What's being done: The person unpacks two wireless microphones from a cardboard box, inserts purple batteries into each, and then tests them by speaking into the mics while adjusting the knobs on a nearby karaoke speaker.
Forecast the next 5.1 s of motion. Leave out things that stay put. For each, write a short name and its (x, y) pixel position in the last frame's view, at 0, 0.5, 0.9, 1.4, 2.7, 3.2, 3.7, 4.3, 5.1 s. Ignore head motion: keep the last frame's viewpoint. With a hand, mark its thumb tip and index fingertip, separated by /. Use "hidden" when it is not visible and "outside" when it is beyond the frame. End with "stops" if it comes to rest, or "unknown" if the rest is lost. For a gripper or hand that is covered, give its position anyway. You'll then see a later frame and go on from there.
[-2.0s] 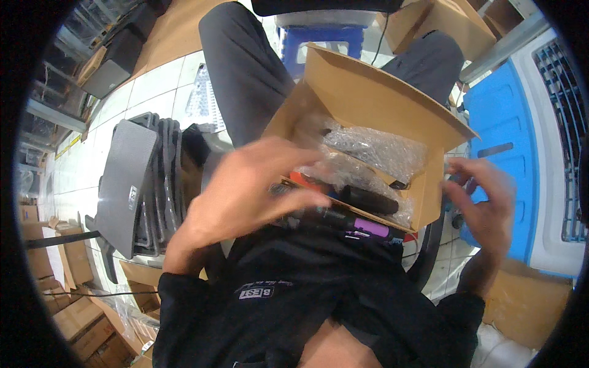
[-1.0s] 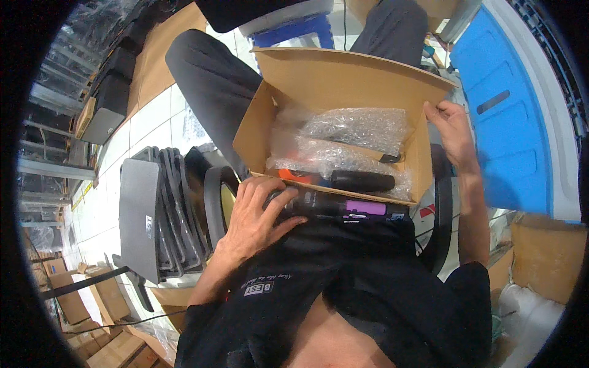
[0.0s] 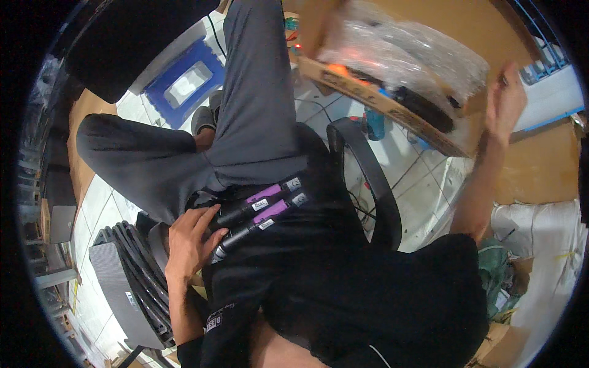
open cardboard box with bubble wrap: (410, 72) (407, 47) outside outside outside hidden hidden hidden outside
black and purple wireless microphone: (253, 229) (248, 226) (242, 217) (246, 216) (232, 191) (204, 175) (174, 184) (166, 174) (233, 174)
black and purple wireless microphone: (248, 204) (242, 204) (238, 196) (243, 200) (234, 177) (222, 156) (196, 153) (189, 139) hidden
left hand: (226, 232)/(217, 206) (231, 229)/(219, 205) (239, 257)/(223, 196) (238, 248)/(236, 206) (214, 220)/(233, 187) (193, 215)/(215, 181) (174, 225)/(192, 196) (167, 215)/(182, 187) (213, 210)/(246, 172)
right hand: (512, 60)/(502, 62) (497, 51)/(491, 47) outside outside outside outside (226, 123)/(218, 124) (167, 65)/(164, 62) (232, 177)/(244, 192)

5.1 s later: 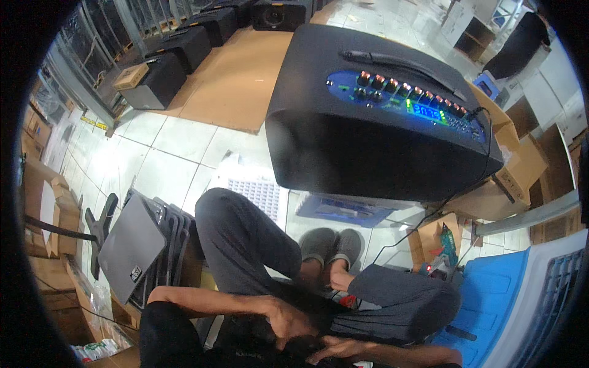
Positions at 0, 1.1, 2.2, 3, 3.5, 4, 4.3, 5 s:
black and purple wireless microphone: (308, 348) (346, 307) (313, 307) (395, 314) (382, 297) (366, 289) (364, 284) (353, 271)
black and purple wireless microphone: hidden (305, 271) (307, 252) (365, 276) (362, 287) (382, 250) (382, 247) (389, 250)
left hand: (275, 350)/(313, 337) (324, 295)/(323, 278) (326, 303)/(334, 285) (376, 278)/(374, 241) (396, 279)/(395, 250) (371, 294)/(381, 275) (366, 303)/(378, 281) (364, 300)/(375, 279)
right hand: (308, 358)/(301, 355) (320, 318)/(332, 295) (476, 206)/(477, 199) (516, 147)/(506, 131) (554, 139)/(547, 124) (525, 176)/(517, 162) (510, 179)/(505, 168) (412, 237)/(417, 218)

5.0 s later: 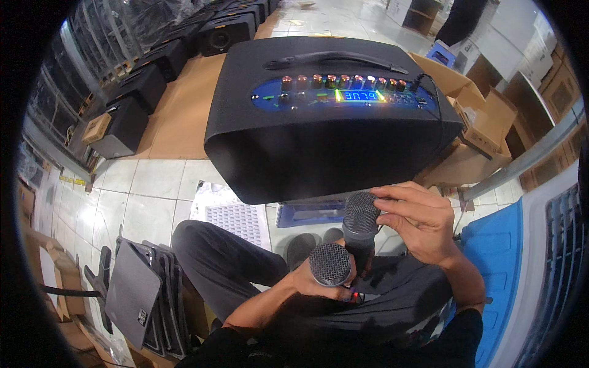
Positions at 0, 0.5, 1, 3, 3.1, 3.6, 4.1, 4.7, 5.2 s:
black and purple wireless microphone: (331, 269) (316, 263) (316, 257) (333, 253) (331, 250) (325, 248) (329, 251) (324, 251) (322, 250)
left hand: (350, 295)/(357, 272) (333, 298)/(333, 284) (329, 290)/(346, 268) (346, 278)/(345, 264) (344, 277)/(341, 265) (331, 280)/(333, 267) (336, 279)/(340, 267) (327, 280)/(332, 271) (329, 277)/(335, 267)
right hand: (378, 222)/(376, 203) (370, 223)/(353, 190) (372, 221)/(361, 190) (378, 213)/(371, 183) (383, 206)/(371, 181) (382, 205)/(372, 182) (387, 194)/(378, 178) (385, 201)/(377, 182) (376, 209)/(383, 186)

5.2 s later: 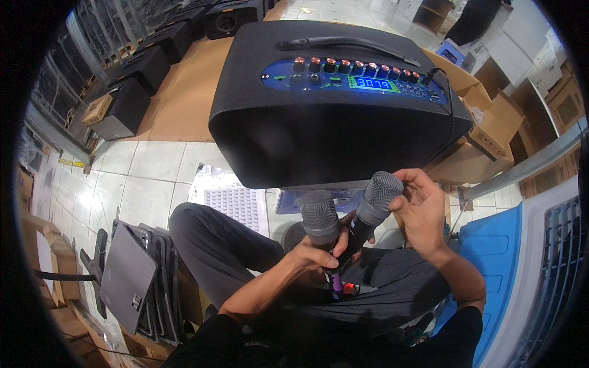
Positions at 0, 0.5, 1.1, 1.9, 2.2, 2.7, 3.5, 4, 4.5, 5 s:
black and purple wireless microphone: (324, 239) (325, 244) (314, 245) (319, 244) (318, 244) (333, 245) (323, 246) (342, 252) (354, 250) (361, 249)
black and purple wireless microphone: (364, 225) (363, 227) (355, 226) (357, 221) (359, 226) (369, 222) (365, 219) (368, 206) (364, 203) (370, 202)
left hand: (330, 268)/(336, 257) (324, 275)/(333, 265) (297, 258)/(312, 258) (317, 258)/(325, 255) (309, 257)/(323, 255) (337, 272)/(343, 262) (327, 266)/(332, 260) (361, 266)/(357, 255) (366, 271)/(362, 253) (367, 271)/(362, 242)
right hand: (383, 200)/(389, 177) (391, 180)/(386, 171) (379, 197)/(367, 172) (391, 179)/(383, 175) (385, 185)/(374, 173) (387, 187)/(385, 173) (399, 171)/(381, 172) (379, 179)/(373, 177) (363, 247)/(372, 204) (377, 247)/(360, 210)

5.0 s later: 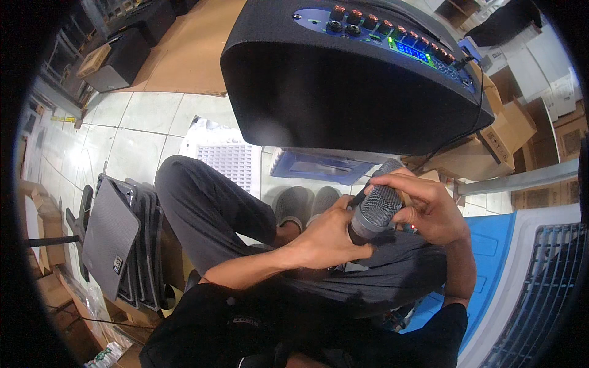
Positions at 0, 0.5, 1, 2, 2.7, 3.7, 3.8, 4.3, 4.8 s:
black and purple wireless microphone: (366, 225) (359, 230) (353, 238) (311, 281) (324, 276) (329, 264) (328, 264) stops
black and purple wireless microphone: (379, 177) (388, 189) (388, 195) (312, 225) (362, 223) (342, 235) stops
left hand: (368, 250)/(364, 217) (366, 257)/(369, 224) (360, 266)/(373, 220) (344, 261)/(342, 235) (354, 271)/(366, 238) (330, 265)/(336, 249) stops
right hand: (387, 226)/(374, 183) (400, 188)/(413, 143) (388, 209)/(401, 172) (467, 157)/(466, 146) (471, 148)/(470, 140) (459, 61)/(457, 48) (453, 61)/(452, 47) (443, 62)/(443, 49) (440, 58)/(433, 47)

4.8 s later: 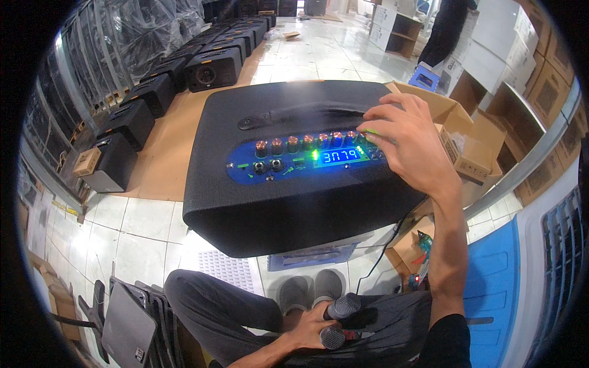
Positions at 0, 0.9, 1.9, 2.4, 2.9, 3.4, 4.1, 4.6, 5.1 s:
right hand: (376, 137)/(367, 129) (380, 140)/(379, 125) (380, 141)/(381, 132) (380, 141)/(377, 130) (385, 141)/(384, 127) (406, 129)/(405, 116) (397, 135)/(387, 120) (393, 135)/(390, 126) (392, 135)/(390, 126)

